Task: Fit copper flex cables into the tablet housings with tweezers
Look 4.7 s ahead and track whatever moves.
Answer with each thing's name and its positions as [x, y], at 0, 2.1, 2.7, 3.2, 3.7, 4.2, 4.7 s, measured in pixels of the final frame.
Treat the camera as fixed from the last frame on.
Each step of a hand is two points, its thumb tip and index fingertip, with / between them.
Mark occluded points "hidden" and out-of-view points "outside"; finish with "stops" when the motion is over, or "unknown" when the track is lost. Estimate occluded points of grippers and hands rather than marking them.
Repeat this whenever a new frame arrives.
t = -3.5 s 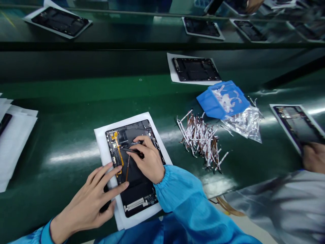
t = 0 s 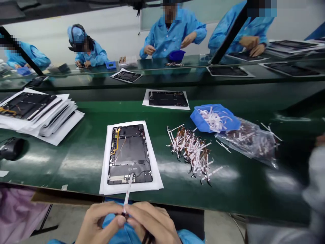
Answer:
black tweezers: [147, 237] hidden [151, 148] [223, 103] [233, 97] [142, 172] [142, 174]
long dark flex cable: [127, 193] hidden hidden hidden hidden [134, 155] [133, 156]
white backing strip: [127, 193] hidden [142, 160] hidden hidden hidden hidden

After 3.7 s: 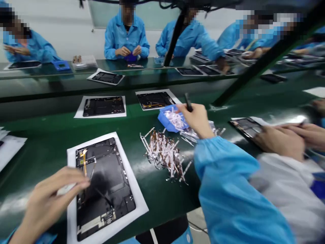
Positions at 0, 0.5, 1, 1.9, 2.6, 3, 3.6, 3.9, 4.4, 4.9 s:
black tablet housing on white foam sheet: [103, 186] [103, 186] [103, 186] [103, 186] [103, 186] [103, 186] [103, 186] [103, 180] [86, 171] [79, 174]
black tablet housing on white foam sheet: [104, 106] [104, 106] [104, 106] [104, 106] [104, 106] [104, 106] [104, 106] [104, 106] [50, 114] [70, 113]
black tweezers: [188, 102] [123, 205] [122, 207] [122, 207] [112, 204] [114, 183] [116, 156] [108, 119] hidden hidden
thin copper flex cable: [90, 179] [90, 179] [90, 179] [90, 179] [90, 179] [90, 179] [90, 179] [90, 179] [80, 178] hidden
right hand: [177, 108]/[176, 115] [120, 193]/[112, 189] [123, 192]/[112, 189] [122, 192]/[112, 189] [114, 187]/[103, 181] [114, 164]/[100, 161] [114, 152]/[107, 150] [101, 122]/[102, 125] [83, 112]/[89, 111] unknown

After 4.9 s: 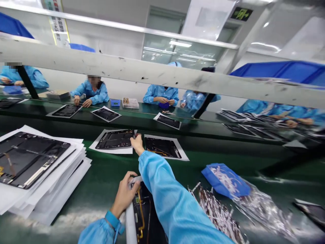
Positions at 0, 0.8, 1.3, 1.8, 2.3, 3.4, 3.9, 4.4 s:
black tablet housing on white foam sheet: [146, 217] [129, 170] [120, 148] stops
black tablet housing on white foam sheet: [140, 150] [250, 187] outside outside outside hidden [157, 231] [157, 231]
black tweezers: hidden outside outside outside [267, 239] [233, 224] [255, 232] outside

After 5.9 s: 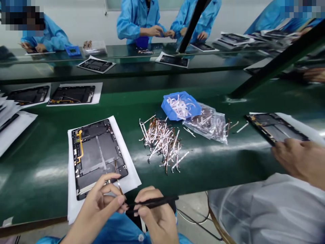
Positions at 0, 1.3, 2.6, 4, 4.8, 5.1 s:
black tweezers: [152, 202] [163, 194] [102, 168] [96, 163] [77, 174] [82, 175]
thin copper flex cable: [119, 184] [134, 179] [88, 162] [89, 152] [55, 206] [58, 202]
left hand: [126, 191]/[119, 175] [142, 192]/[139, 181] [71, 188]/[75, 183] [78, 174]/[78, 175] [66, 206]/[72, 195] [60, 200]/[73, 189]
right hand: [142, 207]/[139, 203] [153, 196]/[154, 194] [85, 173]/[90, 171] [82, 165]/[85, 166] [76, 179]/[78, 175] [79, 177]/[80, 174]

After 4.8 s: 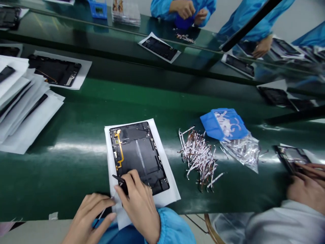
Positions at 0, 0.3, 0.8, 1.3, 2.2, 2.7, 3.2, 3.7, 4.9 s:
black tweezers: [120, 180] [125, 180] [125, 185] [133, 197] [147, 224] [260, 117] [122, 181] [137, 155] [138, 150]
thin copper flex cable: [103, 212] [107, 209] [113, 205] [119, 200] [127, 205] [126, 190] [125, 178] [124, 167] [128, 165]
white backing strip: hidden hidden hidden [120, 204] [139, 211] hidden hidden hidden hidden
left hand: [112, 211]/[115, 200] [108, 207]/[117, 195] [112, 205]/[117, 192] [118, 196]/[121, 190] [117, 194]/[126, 184] [116, 180]/[117, 165] [109, 193]/[107, 157] [107, 192]/[119, 180] [111, 187]/[125, 177]
right hand: [120, 185]/[121, 180] [121, 182]/[122, 179] [128, 184]/[120, 181] [125, 195]/[123, 195] [149, 201]/[140, 206] [256, 115]/[251, 112] [126, 180]/[118, 173] [128, 156]/[127, 154] [130, 149]/[129, 148]

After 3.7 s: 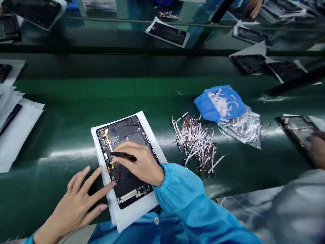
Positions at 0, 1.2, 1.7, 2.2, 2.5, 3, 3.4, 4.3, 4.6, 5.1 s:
black tweezers: [123, 156] [127, 149] [126, 148] [124, 148] [123, 146] [133, 137] [132, 138] hidden hidden hidden
thin copper flex cable: [116, 169] [121, 166] [121, 165] [120, 165] [120, 164] [120, 163] [119, 162] [121, 158] stops
left hand: [102, 198]/[112, 183] [106, 192]/[118, 179] [105, 189]/[120, 177] [104, 187]/[119, 177] [109, 188]/[121, 175] [112, 157]/[117, 146] [116, 147]/[114, 133] [107, 136]/[109, 127] stops
right hand: [113, 159]/[112, 157] [118, 150]/[117, 149] [119, 148]/[118, 148] [118, 148]/[118, 148] [119, 148]/[115, 139] [128, 135]/[125, 137] [127, 136]/[124, 138] [137, 189]/[117, 177] [133, 192]/[118, 181] [138, 178]/[118, 167]

